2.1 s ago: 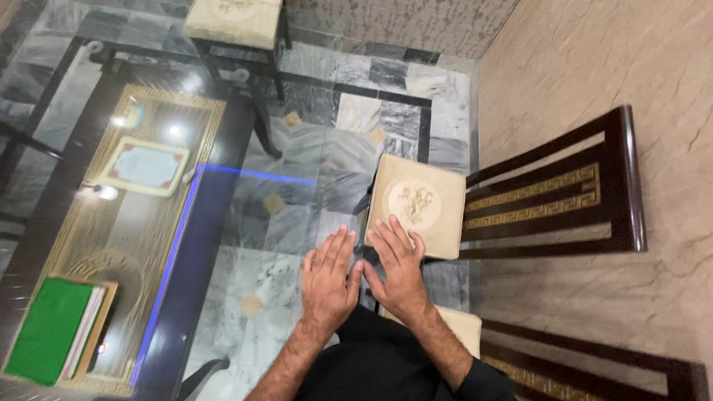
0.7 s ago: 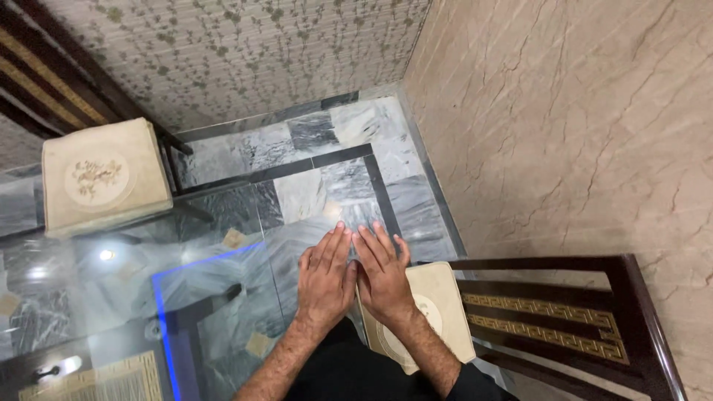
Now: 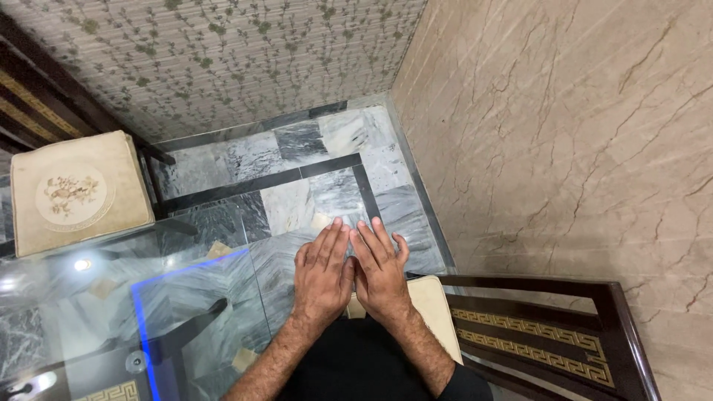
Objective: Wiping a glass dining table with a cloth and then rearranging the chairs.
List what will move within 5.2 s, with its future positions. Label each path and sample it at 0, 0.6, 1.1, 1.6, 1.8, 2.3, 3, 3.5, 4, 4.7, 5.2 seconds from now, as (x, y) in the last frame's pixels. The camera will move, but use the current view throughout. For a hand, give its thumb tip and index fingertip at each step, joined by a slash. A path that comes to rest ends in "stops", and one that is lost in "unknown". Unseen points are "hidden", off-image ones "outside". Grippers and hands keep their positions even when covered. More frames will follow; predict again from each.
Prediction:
dark wooden chair with cream seat: (65, 169) (65, 169) (65, 169) (65, 169) (65, 169) (65, 169) (65, 169) (65, 169) (99, 161) (107, 196) (106, 232)
left hand: (350, 260)/(345, 229) (300, 223)/(290, 193) (236, 115)/(219, 82) (180, 59)/(151, 28) (160, 33)/(127, 3) (92, 6)/outside outside outside (19, 3)/(5, 5) (55, 65)/(51, 78) (33, 113)/(28, 125)
right hand: (358, 261)/(352, 234) (312, 224)/(299, 195) (249, 122)/(229, 85) (193, 65)/(163, 29) (178, 43)/(139, 4) (95, 6)/outside outside outside outside outside outside

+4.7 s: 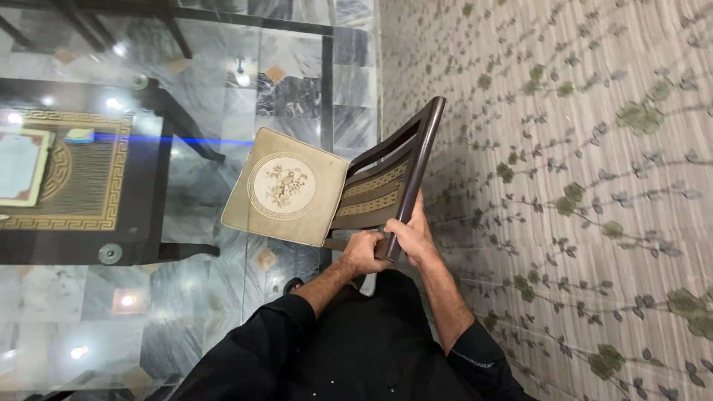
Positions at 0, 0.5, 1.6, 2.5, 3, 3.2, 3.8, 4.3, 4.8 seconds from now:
dark wooden chair with cream seat: (325, 197) (291, 190) (263, 194) (257, 190) (248, 189) (238, 186) (235, 187) (228, 189) (228, 197)
left hand: (389, 260)/(380, 250) (342, 236)/(333, 228) (313, 225)/(306, 219) (314, 194)/(299, 205) (279, 196)/(275, 200) (260, 192)/(255, 198) (250, 189)/(247, 195) (253, 150)/(248, 159) (270, 103)/(255, 99)
right hand: (389, 223)/(414, 178) (331, 202)/(353, 152) (299, 169)/(302, 150) (301, 116)/(303, 126) (278, 114)/(276, 126) (260, 110)/(261, 122) (256, 113)/(260, 125) (261, 126)/(269, 153) (261, 106)/(277, 130)

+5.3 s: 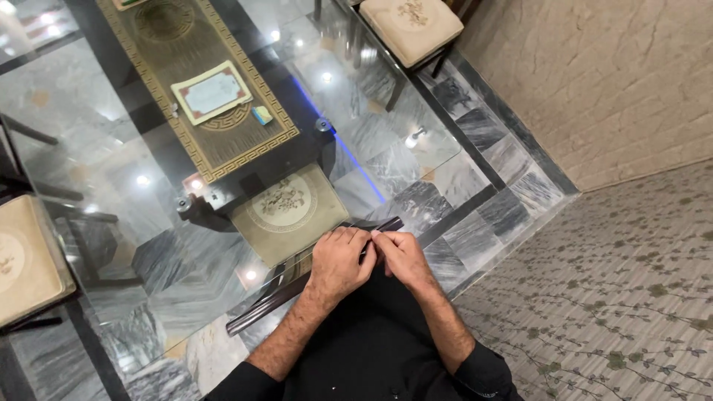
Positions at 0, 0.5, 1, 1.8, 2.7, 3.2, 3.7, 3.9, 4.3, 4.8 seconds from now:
left hand: (372, 246)/(367, 238) (443, 202)/(437, 193) (520, 154)/(516, 145) (560, 41)/(559, 26) outside outside outside outside outside outside
right hand: (375, 232)/(375, 254) (439, 194)/(436, 212) (512, 150)/(506, 166) (563, 40)/(555, 39) outside outside outside outside outside outside

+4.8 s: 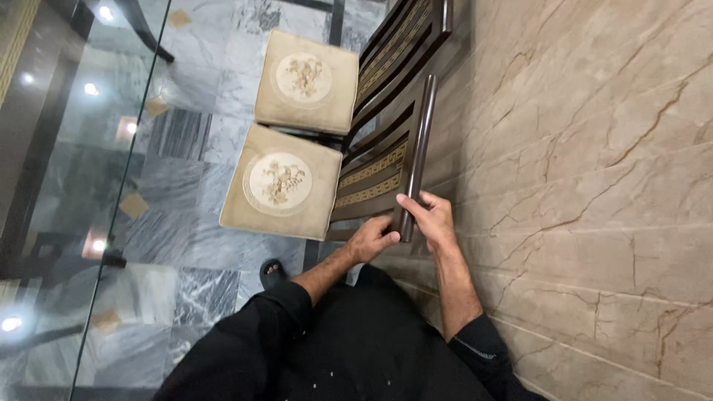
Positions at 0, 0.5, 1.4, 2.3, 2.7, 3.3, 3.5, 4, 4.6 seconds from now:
dark wooden chair with cream seat: (328, 192) (306, 197) (225, 198) (167, 195) (159, 199) (176, 201) (173, 203) (174, 201) (173, 196)
left hand: (400, 237)/(399, 228) (329, 255)/(332, 251) (164, 266)/(206, 254) (46, 255)/(119, 234) (21, 259)/(102, 243) (69, 259)/(123, 242) (61, 256)/(112, 237) (111, 239)/(117, 242) (101, 226)/(100, 232)
right hand: (401, 198)/(402, 201) (352, 182)/(348, 164) (211, 182)/(227, 144) (99, 170)/(119, 131) (81, 169)/(99, 131) (125, 149)/(131, 148) (124, 132)/(123, 154) (117, 133)/(121, 150) (125, 128)/(130, 135)

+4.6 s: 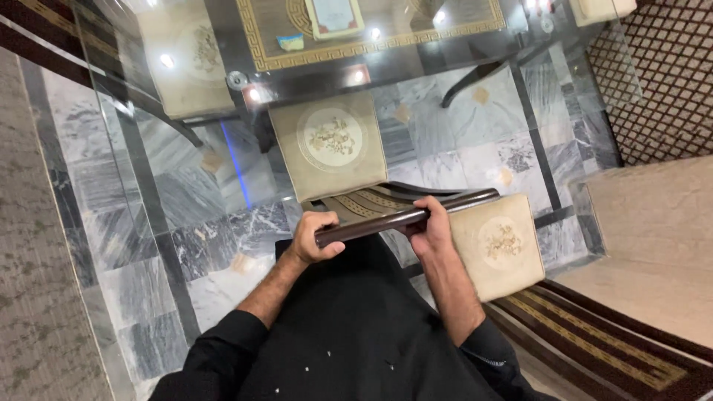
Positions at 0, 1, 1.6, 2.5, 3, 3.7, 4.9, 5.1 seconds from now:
dark wooden chair with cream seat: (341, 180) (343, 176) (352, 168) stops
dark wooden chair with cream seat: (508, 278) (508, 278) (508, 278) (508, 278) (503, 283) (514, 261) (501, 213) (498, 212)
left hand: (344, 246)/(330, 232) (358, 236)/(350, 219) (491, 267)/(502, 244) (625, 387)/(635, 374) (633, 388)/(641, 367) (652, 342)/(701, 321) (668, 243)/(636, 241) (671, 241)/(635, 246)
right hand: (419, 201)/(412, 201) (428, 199)/(411, 203) (517, 253)/(508, 237) outside (680, 396)/outside (710, 331)/(697, 320) outside outside

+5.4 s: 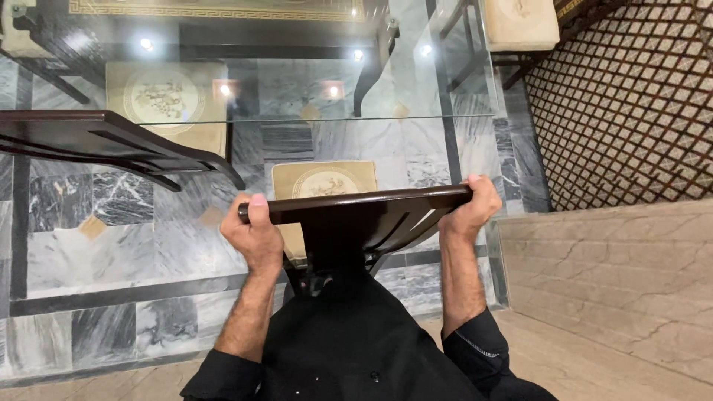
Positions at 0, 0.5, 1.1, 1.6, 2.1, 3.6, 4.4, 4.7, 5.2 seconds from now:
dark wooden chair with cream seat: (162, 128) (162, 128) (162, 128) (162, 128) (162, 128) (162, 128) (162, 128) (162, 128) (154, 141)
dark wooden chair with cream seat: (332, 212) (312, 177) (293, 139) (290, 137) (287, 117) (279, 93) (223, 81) stops
left hand: (258, 196)/(257, 218) (220, 156)/(233, 167) (199, 110)/(212, 119) (207, 128)/(219, 133) (213, 101)/(223, 108) (215, 76)/(225, 84) (125, 81)/(124, 64) outside outside
right hand: (479, 180)/(469, 190) (440, 149)/(428, 159) (401, 113)/(388, 126) (403, 125)/(390, 137) (397, 101)/(389, 108) (365, 67)/(373, 76) (143, 57)/(140, 54) (95, 98)/(100, 69) (94, 130)/(92, 115)

